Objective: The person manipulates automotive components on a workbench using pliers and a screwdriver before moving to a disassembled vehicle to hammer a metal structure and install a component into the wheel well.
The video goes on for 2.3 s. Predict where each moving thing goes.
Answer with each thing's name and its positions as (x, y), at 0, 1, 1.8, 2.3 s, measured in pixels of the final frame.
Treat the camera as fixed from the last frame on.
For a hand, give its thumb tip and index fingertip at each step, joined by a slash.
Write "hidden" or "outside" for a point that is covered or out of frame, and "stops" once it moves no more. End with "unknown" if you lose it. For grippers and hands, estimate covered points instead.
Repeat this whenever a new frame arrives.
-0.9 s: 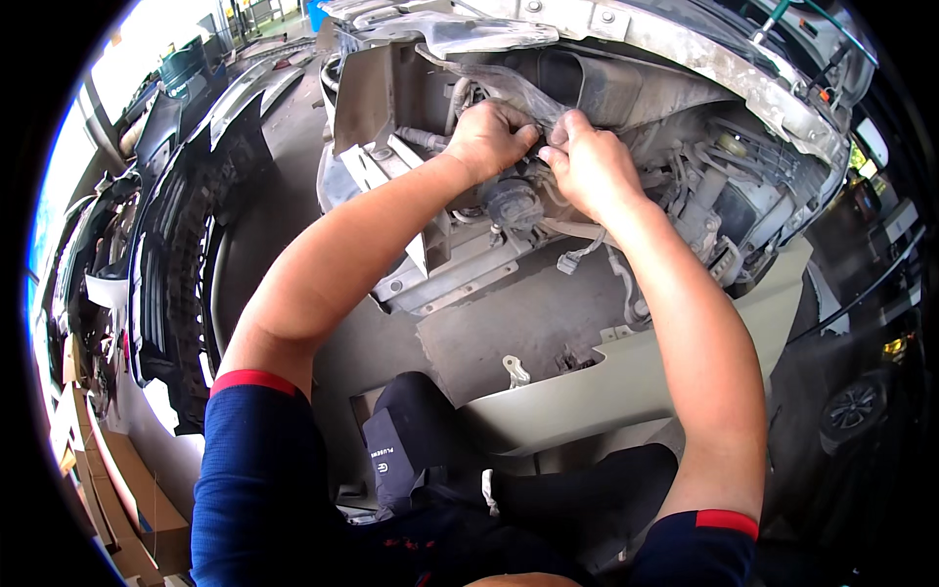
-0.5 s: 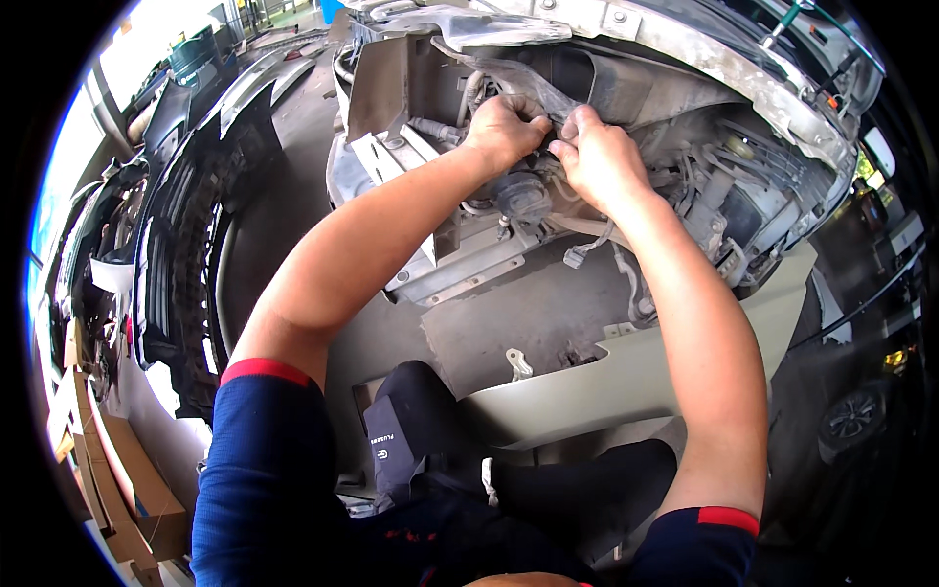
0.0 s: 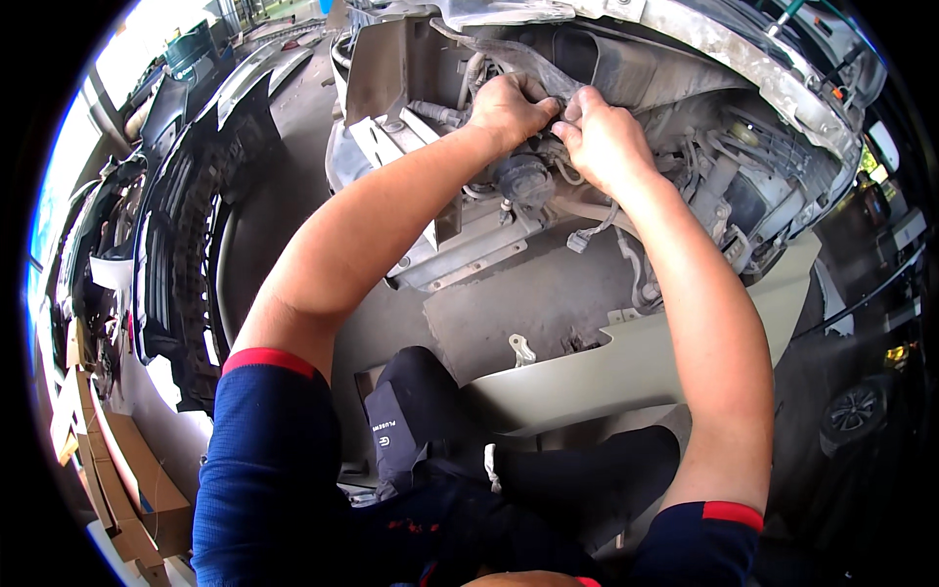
right hand: (557, 126)/(580, 114) (562, 123)/(583, 114) (561, 118)/(586, 108) (557, 139)/(577, 133)

